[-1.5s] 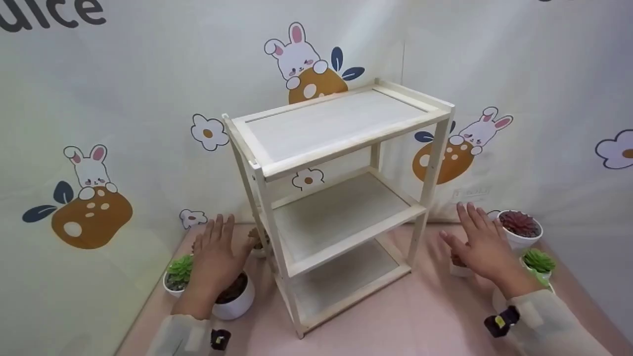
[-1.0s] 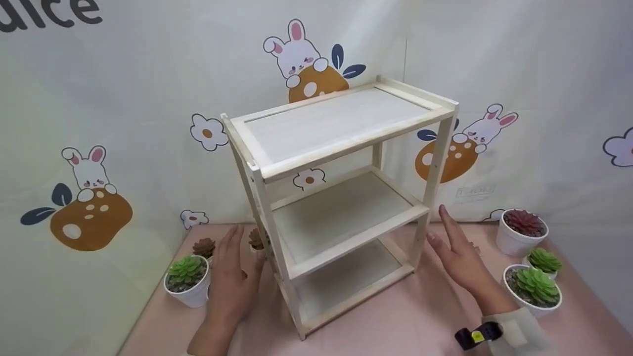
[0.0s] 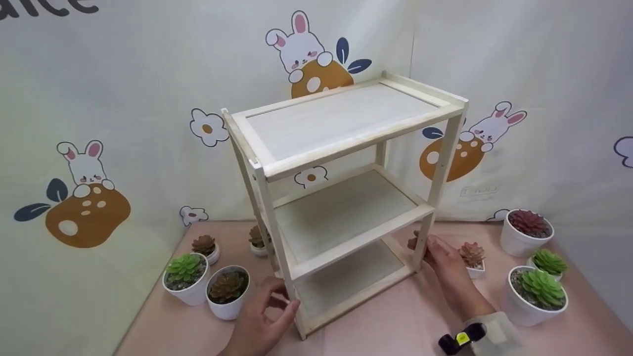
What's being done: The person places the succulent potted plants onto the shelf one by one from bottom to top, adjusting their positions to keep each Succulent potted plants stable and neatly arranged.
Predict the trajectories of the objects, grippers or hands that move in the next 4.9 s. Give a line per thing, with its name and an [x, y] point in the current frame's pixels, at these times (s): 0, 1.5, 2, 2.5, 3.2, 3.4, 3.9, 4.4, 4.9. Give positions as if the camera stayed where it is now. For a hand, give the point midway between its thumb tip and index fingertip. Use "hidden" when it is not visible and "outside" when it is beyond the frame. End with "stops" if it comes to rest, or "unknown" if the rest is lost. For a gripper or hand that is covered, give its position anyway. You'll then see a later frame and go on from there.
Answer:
three-tier wooden shelf: [348, 210] [368, 196] [376, 194] stops
left hand: [294, 296] [297, 253] [299, 239] [302, 249] stops
right hand: [419, 238] [442, 248] [446, 251] [444, 252] [443, 252] [444, 252] [448, 251] [453, 256] [474, 265]

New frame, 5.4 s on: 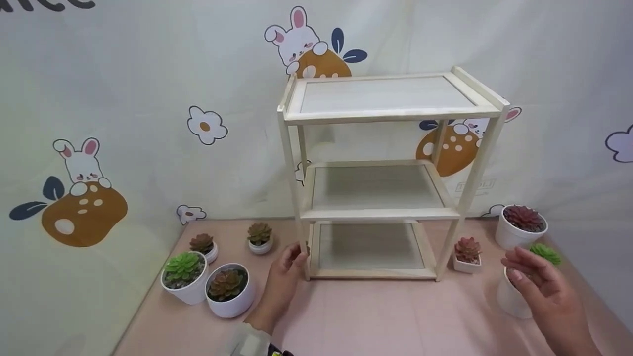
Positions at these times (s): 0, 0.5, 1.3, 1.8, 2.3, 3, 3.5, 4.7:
green succulent in large round white pot: [515, 295] [515, 295] [515, 295] [530, 287] [530, 286] [527, 286] [526, 286] [491, 284]
right hand: [507, 263] [550, 261] [547, 277] [534, 289] [530, 293] [526, 292] [527, 290] [505, 290]

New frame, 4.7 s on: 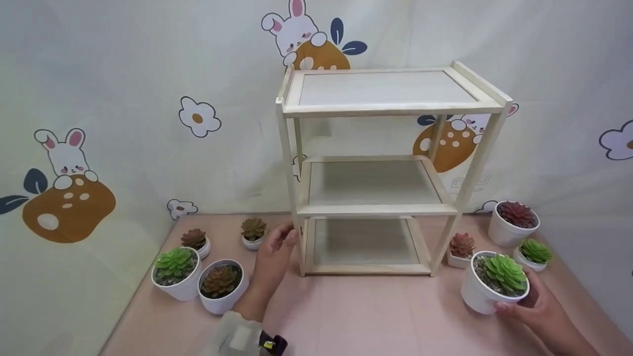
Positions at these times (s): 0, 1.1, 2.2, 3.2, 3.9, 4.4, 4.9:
green succulent in large round white pot: [494, 282] [416, 264] [342, 248] [332, 253] [331, 248] [329, 243] [328, 239]
left hand: [293, 230] [297, 216] stops
right hand: [498, 285] [418, 267] [343, 249] [333, 256] [333, 255] [335, 257] [337, 259]

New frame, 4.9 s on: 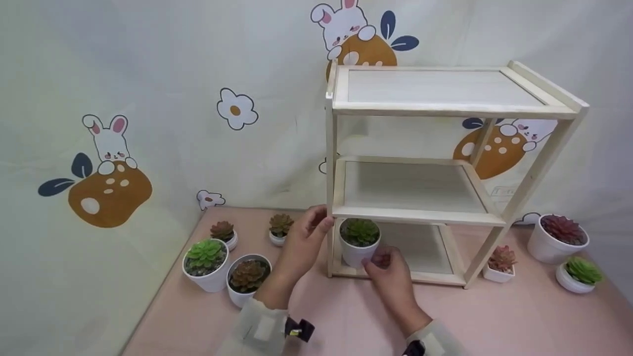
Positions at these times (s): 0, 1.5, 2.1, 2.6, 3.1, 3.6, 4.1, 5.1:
right hand: [366, 262] [366, 265] [386, 259] [429, 254] [487, 240] [518, 236] [516, 241] [496, 256]

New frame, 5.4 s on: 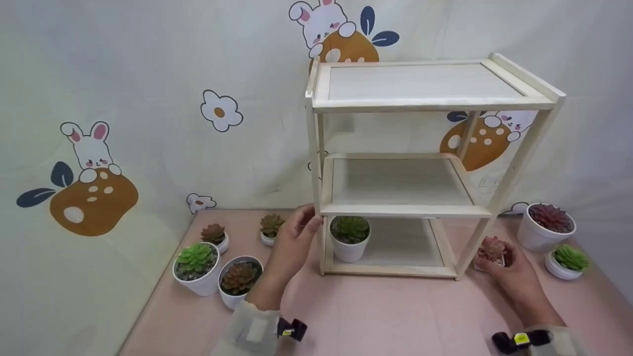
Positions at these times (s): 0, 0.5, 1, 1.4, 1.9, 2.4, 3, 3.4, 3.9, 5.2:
pink succulent in small square white pot: [491, 253] [491, 253] [490, 254] [490, 253] [492, 250] [492, 248] [498, 253] [500, 256] [483, 259] [405, 260]
right hand: [482, 252] [482, 256] [482, 257] [482, 256] [482, 252] [480, 245] [488, 254] [490, 259] [472, 257] [397, 261]

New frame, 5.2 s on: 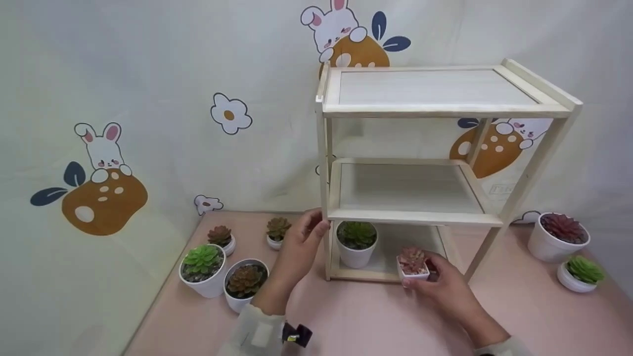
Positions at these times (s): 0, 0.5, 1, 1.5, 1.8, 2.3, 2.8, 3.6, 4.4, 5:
pink succulent in small square white pot: [412, 267] [407, 267] [406, 266] [406, 263] [406, 262] [404, 260] [398, 244] [398, 243] [394, 243] [394, 239]
right hand: [404, 269] [399, 269] [402, 271] [401, 270] [402, 269] [403, 266] [404, 269] [400, 252] [396, 251] [390, 247]

